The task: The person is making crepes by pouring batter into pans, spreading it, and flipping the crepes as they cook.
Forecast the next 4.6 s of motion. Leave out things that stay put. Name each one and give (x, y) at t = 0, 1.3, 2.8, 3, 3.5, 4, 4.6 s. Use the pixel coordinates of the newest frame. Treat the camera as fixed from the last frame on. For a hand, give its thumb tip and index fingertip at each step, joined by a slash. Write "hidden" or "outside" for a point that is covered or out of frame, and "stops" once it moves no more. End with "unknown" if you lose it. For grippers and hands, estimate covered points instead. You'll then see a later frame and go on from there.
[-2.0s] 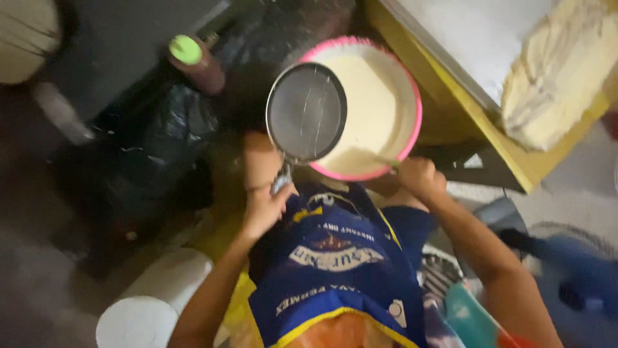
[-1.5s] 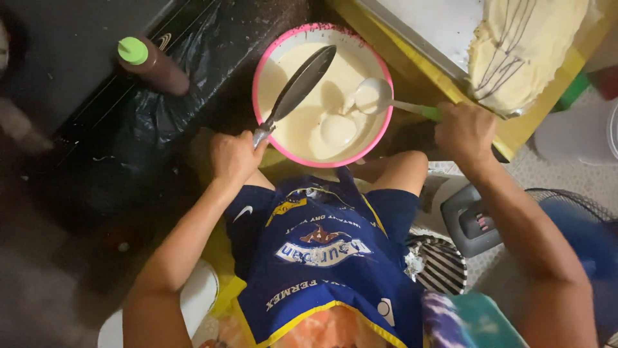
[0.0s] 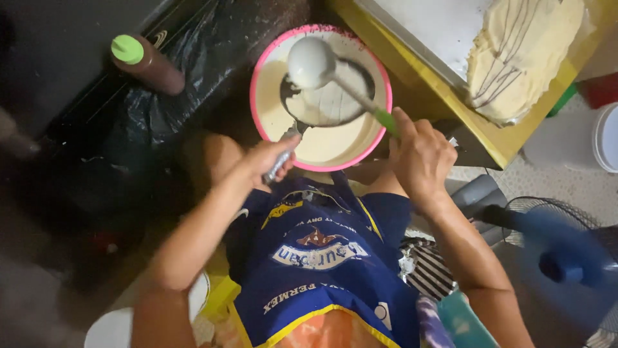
black frying pan with foil-wrapped handle: (328, 92) (316, 82) outside outside outside hidden hidden
ladle with green handle: (350, 92) (389, 112) (373, 151) stops
left hand: (298, 135)/(292, 159) (270, 150)/(248, 150) (260, 85)/(261, 100) outside/(202, 0) outside (262, 110)/(291, 141) (301, 136)/(306, 161)
right hand: (397, 140)/(398, 112) (419, 150)/(421, 133) outside outside (487, 73)/(456, 59) (546, 59)/(582, 22) (561, 52)/(594, 8)

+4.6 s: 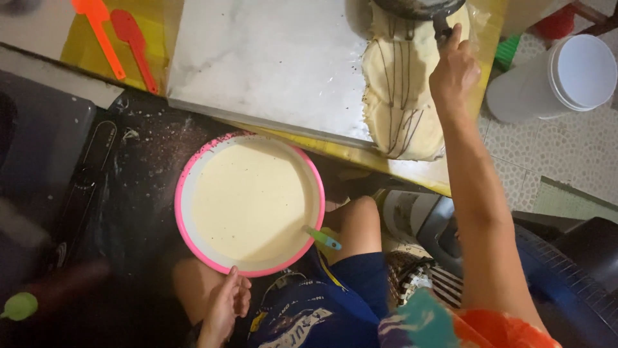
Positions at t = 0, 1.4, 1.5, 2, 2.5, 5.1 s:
black frying pan with foil-wrapped handle: (420, 5) outside outside (200, 259) (193, 262) hidden
chocolate squeeze bottle with green cap: (48, 293) (69, 263) (102, 284) (233, 290) (209, 311) hidden
left hand: (233, 267)/(249, 287) outside outside (244, 322)/(243, 326) (238, 328)/(239, 332) outside
right hand: (454, 69)/(462, 24) (72, 287)/(68, 250) (120, 292)/(98, 253) (253, 295)/(238, 254) (225, 318)/(213, 268) (503, 3)/outside

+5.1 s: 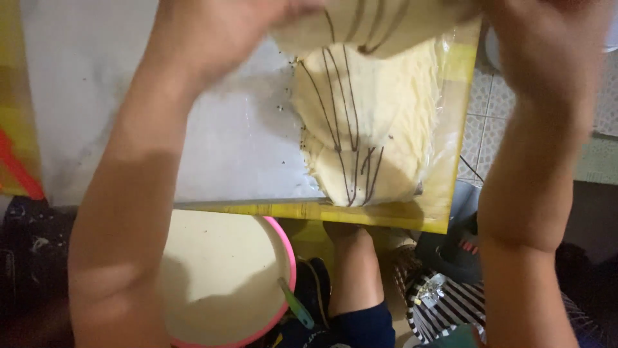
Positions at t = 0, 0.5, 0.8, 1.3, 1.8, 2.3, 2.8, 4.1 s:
black frying pan with foil-wrapped handle: hidden hidden hidden outside outside outside (161, 344) outside
ladle with green handle: (293, 300) (293, 300) (293, 300) (293, 300) (283, 266) (281, 275) outside (224, 328)
crepe with chocolate stripes: (372, 24) (360, 108) (360, 113) stops
left hand: (322, 2)/outside (330, 84)/(315, 42) (342, 204)/(335, 176) outside outside outside outside outside
right hand: (484, 15)/outside (403, 70)/(408, 48) (375, 144)/(377, 117) (255, 308)/(252, 284) (309, 256)/(314, 254) (332, 280)/(326, 267) outside outside/(280, 338)

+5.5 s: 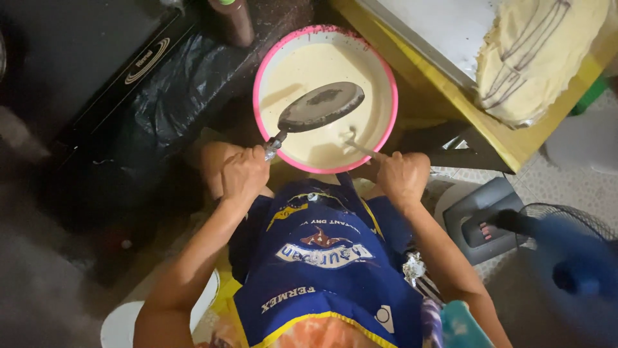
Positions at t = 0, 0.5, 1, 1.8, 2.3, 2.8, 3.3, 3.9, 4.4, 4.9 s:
black frying pan with foil-wrapped handle: (321, 107) (295, 97) (254, 81) outside hidden hidden hidden hidden hidden hidden
black frying pan with foil-wrapped handle: outside outside outside (328, 13) (574, 36) (569, 10) outside outside outside outside
ladle with green handle: (365, 151) (371, 161) stops
crepe with chocolate stripes: outside outside outside (321, 12) (410, 16) (496, 21) (579, 25) (549, 34) (567, 30) (531, 46)
left hand: (269, 155)/(258, 153) (280, 160)/(273, 160) (242, 164)/(246, 169) (36, 126)/(59, 132) unknown
right hand: (386, 168)/(382, 171) (355, 160)/(364, 157) outside (387, 127)/(369, 119) (520, 133)/(558, 109) (533, 113)/(570, 84) (388, 102)/(363, 105) (555, 24)/(557, 26) (585, 30)/(593, 25) (577, 26)/(613, 9)

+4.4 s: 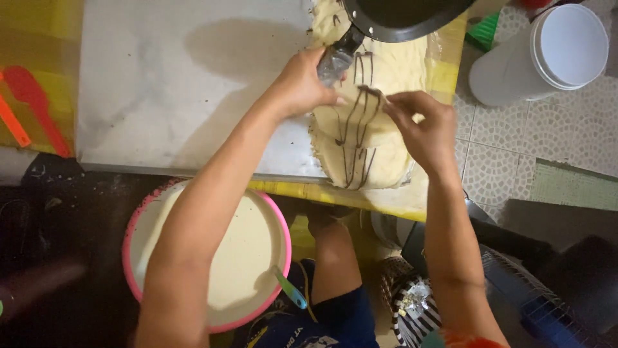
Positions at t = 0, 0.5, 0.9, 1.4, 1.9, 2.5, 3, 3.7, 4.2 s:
black frying pan with foil-wrapped handle: (406, 12) (380, 7) (207, 80) outside (162, 308) (213, 288) outside (159, 305) (180, 274)
chocolate squeeze bottle with green cap: (34, 288) (34, 288) (34, 288) (34, 288) (162, 311) outside (50, 335) (17, 339) (17, 339)
ladle with green handle: (286, 284) (286, 284) (286, 284) (286, 284) (286, 284) (286, 284) (286, 287) (285, 292) (254, 304)
crepe with chocolate stripes: (365, 118) (361, 107) (369, 103) stops
left hand: (347, 103)/(342, 75) (347, 75)/(332, 38) (235, 219)/(218, 224) outside outside outside outside outside outside
right hand: (385, 106)/(389, 97) (387, 80)/(409, 48) (381, 157)/(396, 135) (72, 308)/(54, 246) (183, 322)/(170, 268) outside/(259, 318) outside/(55, 324) (308, 263)/(313, 256) (332, 257)/(329, 248)

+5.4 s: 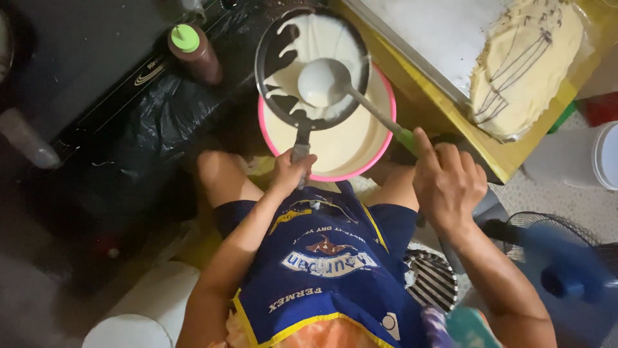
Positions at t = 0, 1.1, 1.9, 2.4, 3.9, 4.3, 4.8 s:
black frying pan with foil-wrapped handle: (191, 6) (191, 6) (191, 6) (191, 6) (489, 72) (518, 71) (532, 55)
black frying pan with foil-wrapped handle: (312, 68) (373, 110) (338, 113) (320, 103) outside outside outside
ladle with green handle: (362, 102) (405, 94) (370, 154) (358, 161) (370, 172) stops
left hand: (315, 156)/(310, 162) (343, 185)/(331, 189) (275, 157)/(267, 145) (269, 148)/(261, 144) outside outside outside
right hand: (430, 153)/(416, 130) (454, 150)/(450, 126) (401, 177)/(402, 176) (375, 173)/(366, 169) (473, 155)/(466, 145) (493, 148)/(522, 129) (518, 140)/(547, 114)

